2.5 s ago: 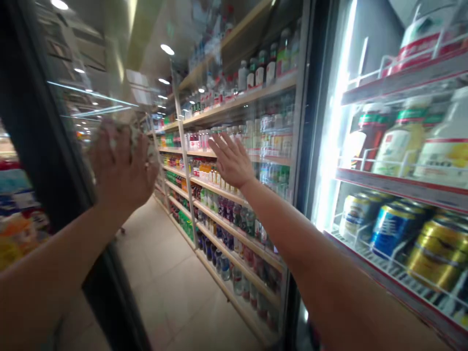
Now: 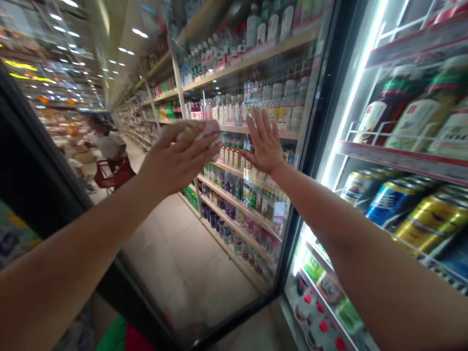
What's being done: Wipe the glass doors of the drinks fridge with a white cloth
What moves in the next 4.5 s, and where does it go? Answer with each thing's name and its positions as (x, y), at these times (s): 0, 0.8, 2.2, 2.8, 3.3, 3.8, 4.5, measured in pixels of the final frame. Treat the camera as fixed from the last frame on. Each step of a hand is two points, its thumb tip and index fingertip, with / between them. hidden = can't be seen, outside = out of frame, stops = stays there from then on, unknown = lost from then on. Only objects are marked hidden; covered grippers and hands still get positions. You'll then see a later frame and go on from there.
white cloth: (199, 138) (197, 159) (181, 120) (52, 26) (164, 97) (147, 52) (200, 122)
black-framed glass fridge door: (212, 166) (211, 167) (209, 159) (210, 156) (212, 161) stops
left hand: (204, 152)/(219, 135) (197, 171)/(218, 159) (188, 136)/(204, 118) (121, 83)/(100, 30) (176, 122)/(185, 100) (185, 102)/(187, 72) (198, 145)/(217, 125)
right hand: (236, 150)/(244, 119) (241, 146)/(243, 121) (242, 145)/(242, 120) (243, 145)/(242, 122) (243, 145)/(241, 122) (244, 146)/(243, 122) (243, 141)/(242, 120)

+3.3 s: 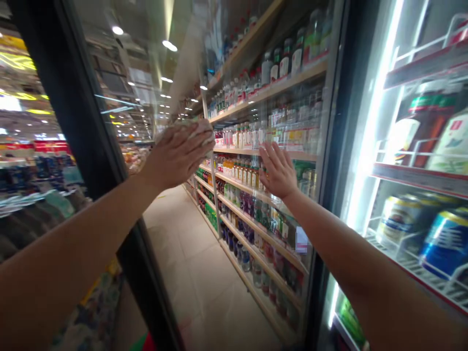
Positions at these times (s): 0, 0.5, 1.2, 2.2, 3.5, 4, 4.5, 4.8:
white cloth: (194, 135) (185, 105) (221, 152) (212, 150) (247, 75) (270, 35) (251, 26) (217, 57)
black-framed glass fridge door: (230, 185) (231, 184) (231, 184) (227, 180) (232, 172) (234, 174) (231, 173) (230, 172)
left hand: (202, 152)/(210, 135) (210, 137)/(213, 114) (219, 172)/(235, 155) (174, 154)/(173, 128) (144, 81)/(118, 31) (142, 78)/(119, 35) (146, 80)/(122, 38) (145, 82)/(121, 38)
right hand: (260, 169)/(258, 148) (261, 169)/(260, 148) (259, 165)/(259, 147) (209, 169)/(198, 149) (236, 95)/(233, 69) (255, 52)/(251, 29) (237, 49)/(240, 16) (209, 81)/(194, 62)

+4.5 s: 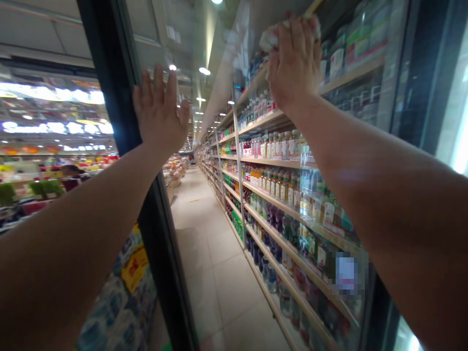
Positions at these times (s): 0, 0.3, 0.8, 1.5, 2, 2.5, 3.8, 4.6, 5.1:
white cloth: (289, 35) (252, 74) (237, 88) (259, 57) (285, 24) (249, 42) (248, 50) (258, 66) (275, 51)
black-framed glass fridge door: (262, 190) (261, 189) (255, 185) (251, 182) (262, 183) (270, 184) (271, 184) (273, 185) (275, 188)
left hand: (188, 105)/(172, 73) (187, 107)/(171, 73) (181, 109)/(165, 77) (178, 112)/(164, 82) (178, 108)/(163, 76) (183, 107)/(166, 75) (185, 108)/(171, 73) (186, 108)/(170, 72) (234, 96)/(224, 64)
right hand: (273, 61)/(276, 28) (243, 99)/(229, 82) (235, 109)/(218, 96) (248, 82)/(244, 57) (262, 61)/(267, 24) (237, 76)/(229, 41) (240, 77)/(230, 44) (253, 92)/(239, 59) (272, 82)/(258, 54)

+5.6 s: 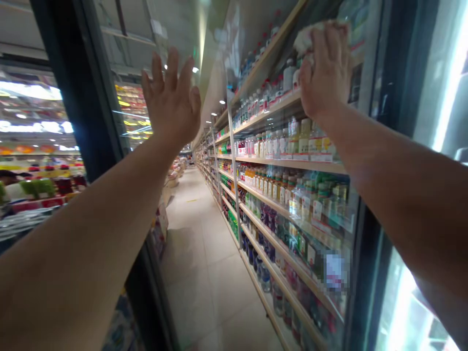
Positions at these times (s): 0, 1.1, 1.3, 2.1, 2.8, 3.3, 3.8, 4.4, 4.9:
white cloth: (317, 39) (266, 61) (234, 86) (223, 90) (262, 75) (264, 68) (243, 68) (237, 77) (234, 89)
black-framed glass fridge door: (247, 185) (242, 186) (237, 186) (227, 180) (225, 168) (231, 170) (227, 170) (228, 177) (229, 180)
right hand: (294, 72)/(293, 40) (257, 92)/(245, 66) (235, 112)/(218, 91) (226, 111)/(215, 88) (258, 99)/(256, 74) (266, 88)/(258, 62) (245, 83)/(231, 69) (238, 97)/(226, 76) (238, 108)/(222, 95)

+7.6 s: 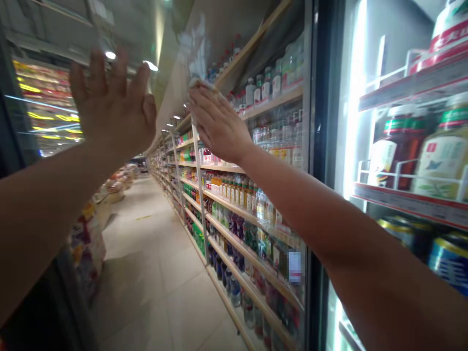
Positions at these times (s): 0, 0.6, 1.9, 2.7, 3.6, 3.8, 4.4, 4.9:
white cloth: (200, 96) (199, 111) (223, 104) (220, 77) (217, 86) (220, 84) (209, 87) (152, 112)
black-framed glass fridge door: (190, 193) (190, 195) (190, 196) (191, 198) (192, 201) (193, 199) (191, 198) (198, 203)
left hand: (155, 101)/(151, 58) (153, 100)/(149, 61) (152, 98)/(148, 58) (152, 99)/(150, 57) (153, 97)/(148, 53) (154, 96)/(150, 52) (150, 98)/(142, 56) (102, 104)/(73, 57)
right hand: (198, 116)/(186, 103) (195, 135)/(182, 122) (213, 123)/(204, 104) (205, 90)/(203, 72) (209, 101)/(198, 81) (205, 96)/(205, 83) (199, 103)/(194, 81) (160, 133)/(136, 115)

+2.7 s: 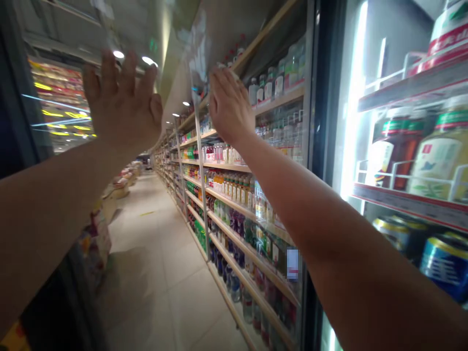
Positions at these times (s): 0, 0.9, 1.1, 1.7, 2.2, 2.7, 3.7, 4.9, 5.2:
white cloth: (223, 80) (220, 89) (222, 87) (212, 89) (159, 112) (182, 85) (182, 120) (224, 105) (247, 98)
black-framed glass fridge door: (194, 193) (194, 196) (196, 193) (194, 193) (200, 198) (202, 199) (200, 203) (190, 203) (188, 196)
left hand: (160, 101)/(159, 62) (161, 98)/(157, 59) (162, 98)/(159, 58) (158, 99)/(151, 61) (115, 105)/(90, 62) (119, 103)/(94, 60) (116, 103)/(93, 59) (116, 106)/(93, 57) (118, 101)/(91, 53)
right hand: (209, 92)/(207, 75) (212, 103)/(202, 83) (209, 98)/(208, 85) (202, 104)/(199, 83) (167, 132)/(145, 115) (174, 106)/(161, 79) (183, 140)/(164, 120) (220, 130)/(205, 104) (237, 121)/(228, 94)

